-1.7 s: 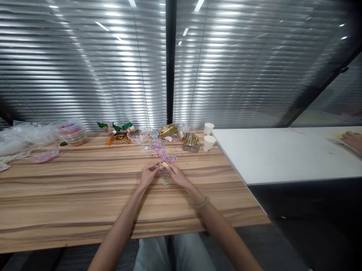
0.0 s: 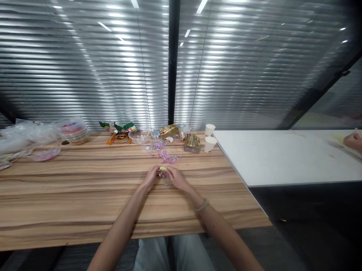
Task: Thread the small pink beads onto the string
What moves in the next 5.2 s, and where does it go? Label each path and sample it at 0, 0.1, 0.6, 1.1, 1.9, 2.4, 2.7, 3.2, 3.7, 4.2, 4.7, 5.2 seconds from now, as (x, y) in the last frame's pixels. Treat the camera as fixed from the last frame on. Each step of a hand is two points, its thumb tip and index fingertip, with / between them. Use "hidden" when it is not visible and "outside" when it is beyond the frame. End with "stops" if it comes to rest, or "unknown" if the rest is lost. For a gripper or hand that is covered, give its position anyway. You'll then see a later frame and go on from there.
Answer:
rolled yellow cloth: (163, 169) (162, 170) (164, 171) (166, 168) (175, 163) (174, 164) (174, 164) (172, 166) (172, 168) (172, 167) (171, 167) (167, 165)
left hand: (162, 166)/(162, 170) (161, 166)/(162, 170) (163, 166)/(161, 163) (163, 167)/(163, 165) (166, 172)/(164, 174) (167, 175)/(166, 175) (169, 177)/(168, 176) (166, 170)/(166, 171) (167, 170)/(166, 171) (166, 169)/(167, 170) (166, 172)/(168, 169) (162, 167)/(162, 163)
right hand: (166, 171)/(162, 174) (166, 173)/(161, 174) (167, 174)/(162, 175) (165, 169)/(162, 174) (173, 161)/(173, 165) (170, 165)/(170, 165) (170, 166)/(170, 167) (167, 169)/(169, 171) (166, 170)/(169, 172) (166, 169)/(169, 171) (165, 169)/(167, 172) (168, 166)/(162, 163)

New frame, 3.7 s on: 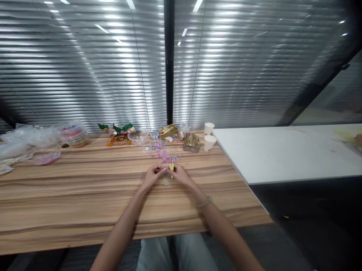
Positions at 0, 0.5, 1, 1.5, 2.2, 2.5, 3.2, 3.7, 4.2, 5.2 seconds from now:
rolled yellow cloth: (172, 168) (172, 166) (170, 167) (166, 165) (164, 170) (165, 167) (167, 163) (161, 172) (165, 171) (164, 166)
left hand: (166, 170)/(165, 170) (166, 169)/(166, 170) (166, 171)/(168, 168) (162, 167)/(161, 163) (167, 172)/(166, 165) (166, 171)/(166, 167) (162, 168)/(162, 172) (162, 166)/(163, 168) (164, 169)/(165, 170) (164, 168)/(162, 162)
right hand: (166, 169)/(169, 172) (166, 169)/(168, 171) (165, 169)/(166, 172) (167, 166)/(162, 163) (167, 171)/(162, 174) (167, 167)/(163, 170) (168, 163)/(169, 170) (165, 173)/(161, 175) (167, 172)/(163, 173) (165, 167)/(167, 175)

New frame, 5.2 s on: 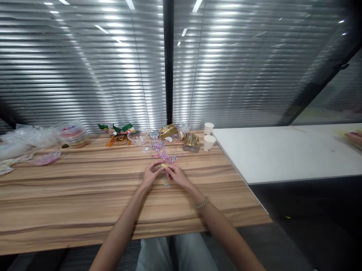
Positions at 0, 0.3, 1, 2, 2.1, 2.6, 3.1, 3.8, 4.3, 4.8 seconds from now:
rolled yellow cloth: (164, 166) (163, 166) (163, 166) (163, 166) (164, 167) (164, 166) (164, 165) (154, 165) (149, 164) (58, 159)
rolled beige cloth: hidden hidden hidden hidden hidden (246, 150) (246, 150) (246, 150) (247, 158) (243, 163)
left hand: (163, 168)/(162, 162) (164, 169)/(165, 166) (161, 167)/(161, 165) (163, 168)/(163, 166) (164, 168)/(164, 167) (164, 168)/(164, 167) (164, 167)/(164, 165) (153, 160)/(155, 160) (155, 166)/(153, 163) (94, 162)/(98, 163)
right hand: (165, 167)/(167, 175) (164, 168)/(166, 176) (164, 169)/(161, 165) (164, 169)/(161, 166) (163, 169)/(161, 168) (165, 168)/(163, 166) (165, 168)/(162, 165) (244, 157)/(244, 151) (248, 160)/(247, 161) (235, 158)/(234, 160)

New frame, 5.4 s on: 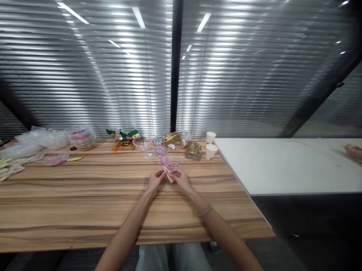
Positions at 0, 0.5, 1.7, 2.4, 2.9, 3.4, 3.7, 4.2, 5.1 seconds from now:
rolled beige cloth: (169, 175) (170, 173) (172, 171) (181, 165) (181, 165) (182, 167) (183, 167) (181, 169) (181, 171)
right hand: (168, 174)/(170, 173) (172, 173)/(172, 170) (174, 175)/(169, 171) (181, 169)/(177, 167) (180, 168)/(178, 168) (175, 170)/(175, 170) (175, 170)/(175, 171) (173, 172)/(174, 173) (174, 174)/(173, 175)

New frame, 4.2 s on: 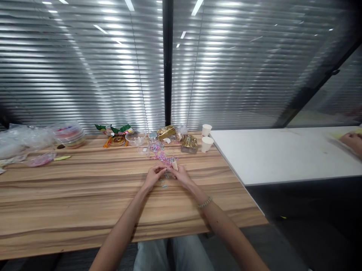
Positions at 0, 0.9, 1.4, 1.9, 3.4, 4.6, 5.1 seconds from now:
rolled beige cloth: (175, 165) (175, 167) (176, 166) (174, 167) hidden (165, 169) (164, 172)

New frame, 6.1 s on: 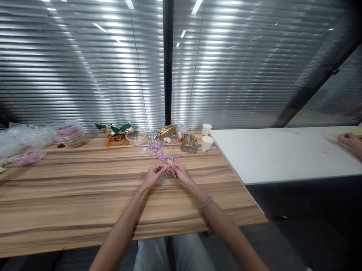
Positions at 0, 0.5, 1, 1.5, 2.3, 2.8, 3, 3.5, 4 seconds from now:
rolled beige cloth: (170, 164) (165, 169) (166, 169) (165, 169) (172, 163) (173, 164) (170, 169) (171, 168) (173, 166)
left hand: (167, 168)/(168, 171) (163, 165)/(163, 167) (166, 168)/(165, 169) (165, 169)/(161, 160) (167, 170)/(167, 168) (168, 173)/(168, 173) (167, 173)/(166, 173) (168, 170)/(168, 171) (166, 167)/(167, 167)
right hand: (171, 163)/(172, 170) (171, 172)/(163, 170) (171, 173)/(164, 171) (169, 172)/(162, 170) (170, 164)/(171, 167) (173, 167)/(171, 165) (170, 172)/(170, 170) (169, 169)/(169, 171) (167, 167)/(169, 171)

